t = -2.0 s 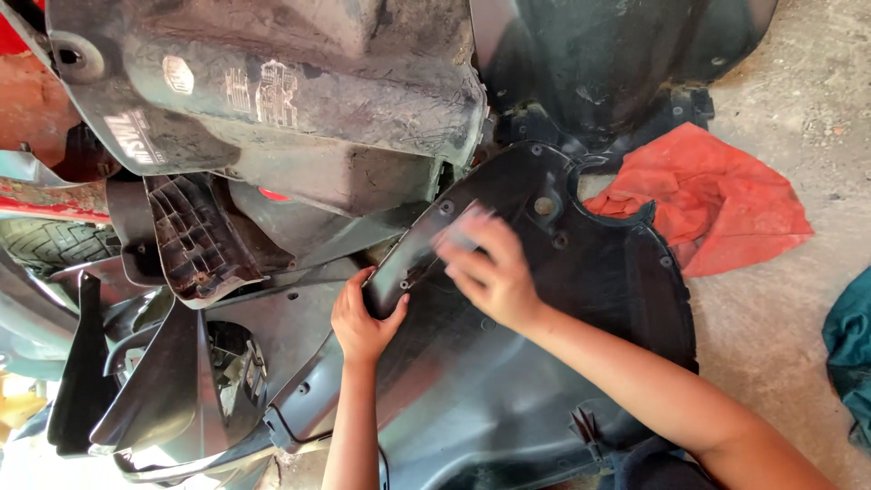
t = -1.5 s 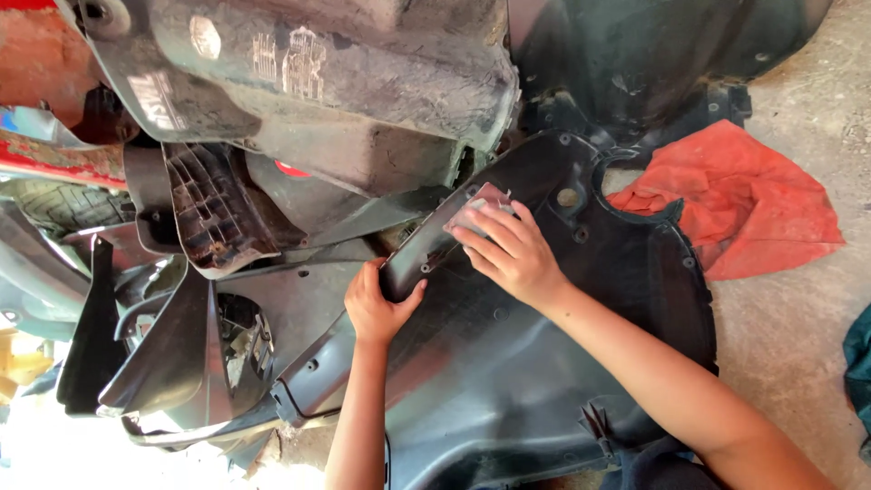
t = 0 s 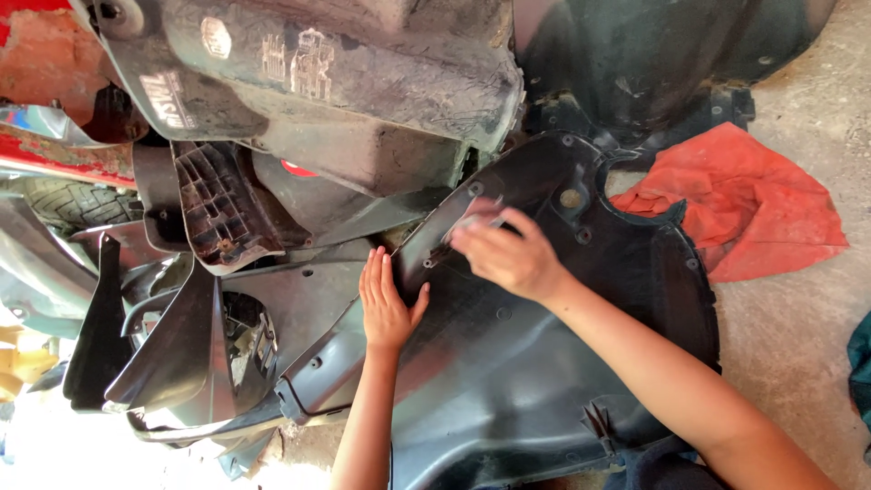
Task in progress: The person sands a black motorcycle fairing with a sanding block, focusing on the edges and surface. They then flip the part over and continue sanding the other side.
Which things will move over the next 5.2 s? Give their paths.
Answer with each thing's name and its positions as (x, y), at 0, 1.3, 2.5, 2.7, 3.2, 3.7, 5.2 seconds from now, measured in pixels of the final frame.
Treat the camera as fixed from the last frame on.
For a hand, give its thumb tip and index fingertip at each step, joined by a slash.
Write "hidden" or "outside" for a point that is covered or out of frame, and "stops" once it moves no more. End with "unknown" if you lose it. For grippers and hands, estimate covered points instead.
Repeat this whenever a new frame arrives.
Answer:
black plastic motorcycle fairing: (536, 333) (536, 333) (536, 333) (536, 333) (536, 333) (536, 333) (434, 350)
small gray sandpaper pad: (475, 222) (472, 256) (551, 290) (590, 308) (703, 296) hidden (730, 212)
left hand: (425, 280)/(384, 253) (427, 283)/(387, 256) (435, 304)/(399, 261) (422, 355)/(382, 313) (401, 448)/(370, 425) (323, 367)/(297, 338) (285, 298)/(237, 285)
right hand: (469, 253)/(456, 239) (485, 273)/(466, 264) (562, 256)/(534, 272) (597, 285)/(570, 294) (694, 302)/(685, 289) (766, 331)/(753, 319) (672, 225)/(664, 191)

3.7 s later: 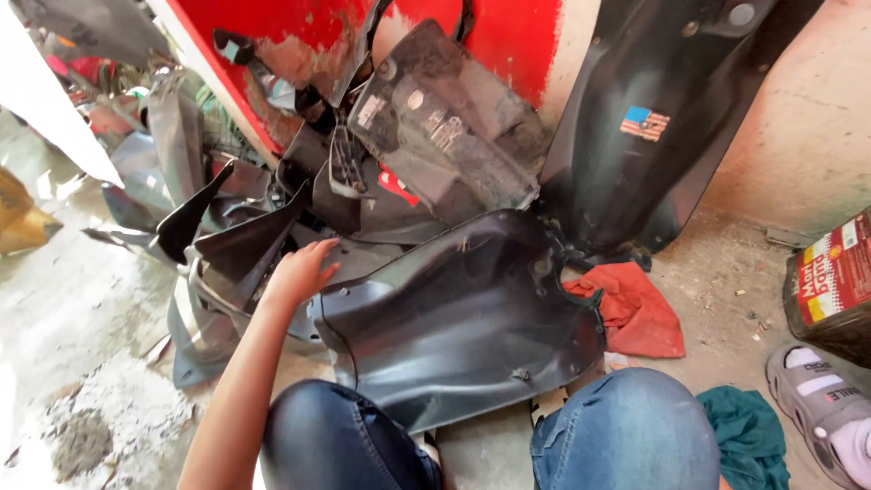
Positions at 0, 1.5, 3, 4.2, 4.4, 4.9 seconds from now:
black plastic motorcycle fairing: (465, 316) (438, 271) (476, 232) (450, 246) (453, 239) (453, 238)
small gray sandpaper pad: hidden (613, 269) (634, 133) (578, 189) stops
left hand: (340, 267)/(336, 239) (388, 188)/(363, 170) (398, 245)/(362, 234) (378, 237)/(341, 232) (381, 222)/(346, 213) (386, 235)/(339, 211)
right hand: (613, 403)/(608, 395) (587, 262)/(587, 253) (610, 133)/(615, 127) (549, 196)/(560, 179) (554, 191)/(566, 177) (556, 185)/(569, 174)

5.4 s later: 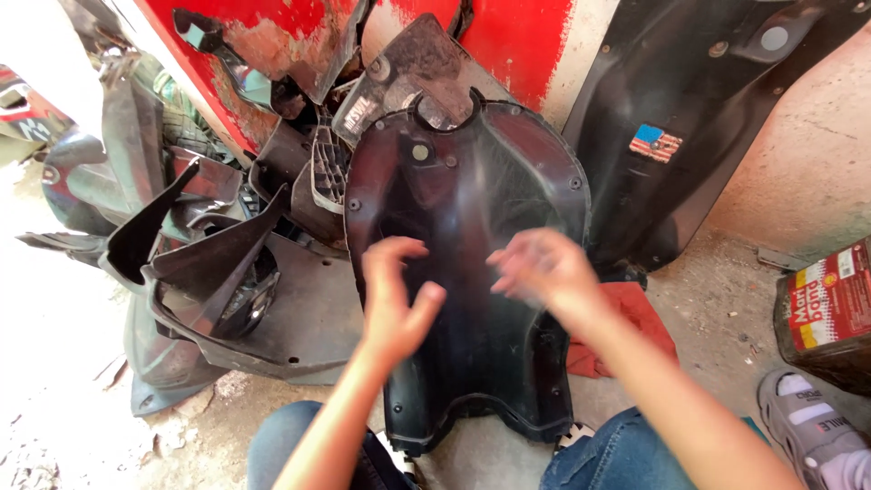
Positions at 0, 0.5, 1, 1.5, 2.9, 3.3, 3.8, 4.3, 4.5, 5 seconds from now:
small gray sandpaper pad: (524, 272) (482, 315) (474, 276) (467, 271) (453, 219) (436, 229) (415, 223) (452, 215) (452, 218) (435, 223)
left hand: (438, 288)/(410, 245) (460, 313)/(461, 296) (457, 288)/(453, 283) (468, 287)/(463, 289) (379, 227)/(368, 202) (376, 220)/(364, 190) (376, 220)/(371, 190) (384, 222)/(375, 189) stops
right hand: (512, 267)/(514, 245) (481, 333)/(483, 303) (491, 267)/(489, 257) (480, 275)/(472, 267) (466, 230)/(464, 212) (438, 250)/(431, 225) (426, 242)/(422, 213) (442, 241)/(438, 216) (444, 244)/(437, 219) (436, 249)/(430, 224)

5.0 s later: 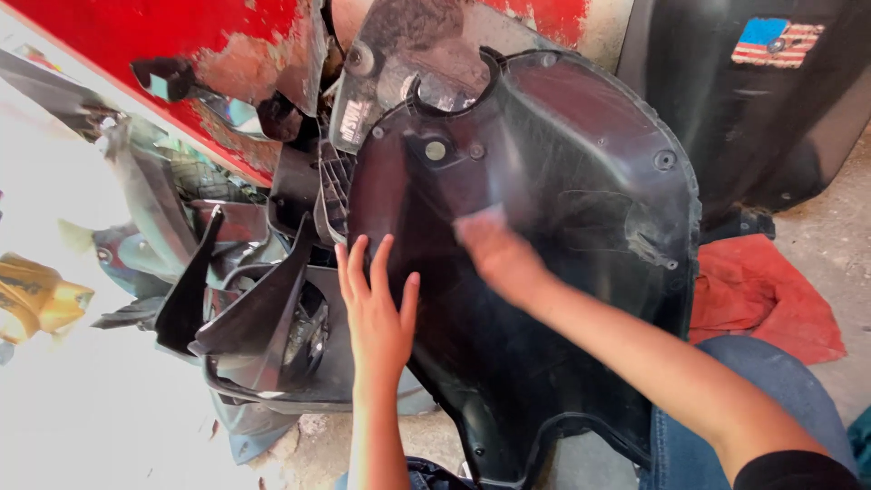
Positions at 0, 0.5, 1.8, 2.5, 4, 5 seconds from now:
small gray sandpaper pad: (479, 223) (482, 215) (460, 253) (491, 270) (460, 250) (467, 230)
left hand: (415, 276)/(387, 240) (412, 277)/(386, 240) (404, 260)/(399, 241) (411, 297)/(410, 250) (406, 280)/(385, 223) (399, 266)/(387, 224)
right hand: (490, 254)/(473, 227) (481, 243)/(464, 215) (473, 270)/(452, 244) (498, 292)/(476, 270) (479, 267)/(450, 248) (474, 264)/(446, 245)

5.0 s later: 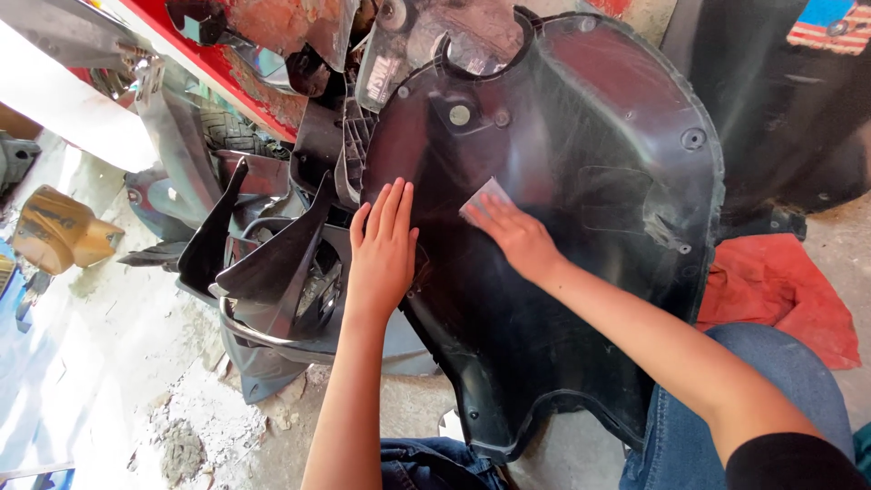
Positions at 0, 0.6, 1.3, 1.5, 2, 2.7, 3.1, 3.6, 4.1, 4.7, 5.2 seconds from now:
small gray sandpaper pad: (485, 203) (468, 246) (484, 206) (494, 192) (451, 216) (445, 212) (450, 202) (475, 185) (437, 181) (445, 166) (442, 189)
right hand: (488, 238)/(462, 216) (470, 282)/(459, 255) (492, 227)/(482, 218) (496, 210)/(484, 192) (459, 236)/(447, 208) (444, 225)/(441, 201) (448, 214)/(456, 203) (461, 197)/(467, 175) (433, 188)/(441, 182) (434, 177)/(440, 167) (437, 204)/(443, 187)

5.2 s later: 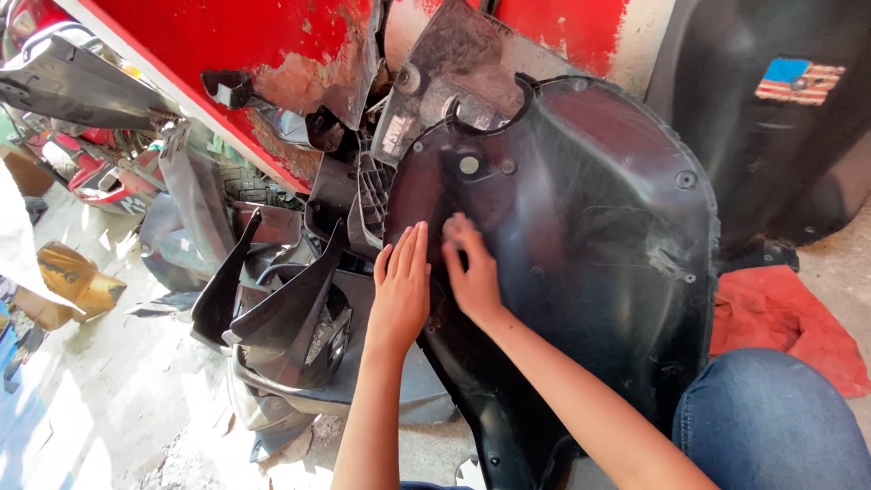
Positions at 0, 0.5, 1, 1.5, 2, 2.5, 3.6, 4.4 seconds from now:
small gray sandpaper pad: (456, 227) (460, 221) (439, 230) (464, 209) (443, 258) (463, 261) (473, 281) (470, 263)
right hand: (452, 241)/(457, 226) (447, 235)/(451, 219) (441, 240)/(441, 222) (452, 211)/(453, 198) (444, 272)/(443, 254) (460, 279)/(456, 260) (472, 307)/(459, 278) (475, 292)/(457, 261)

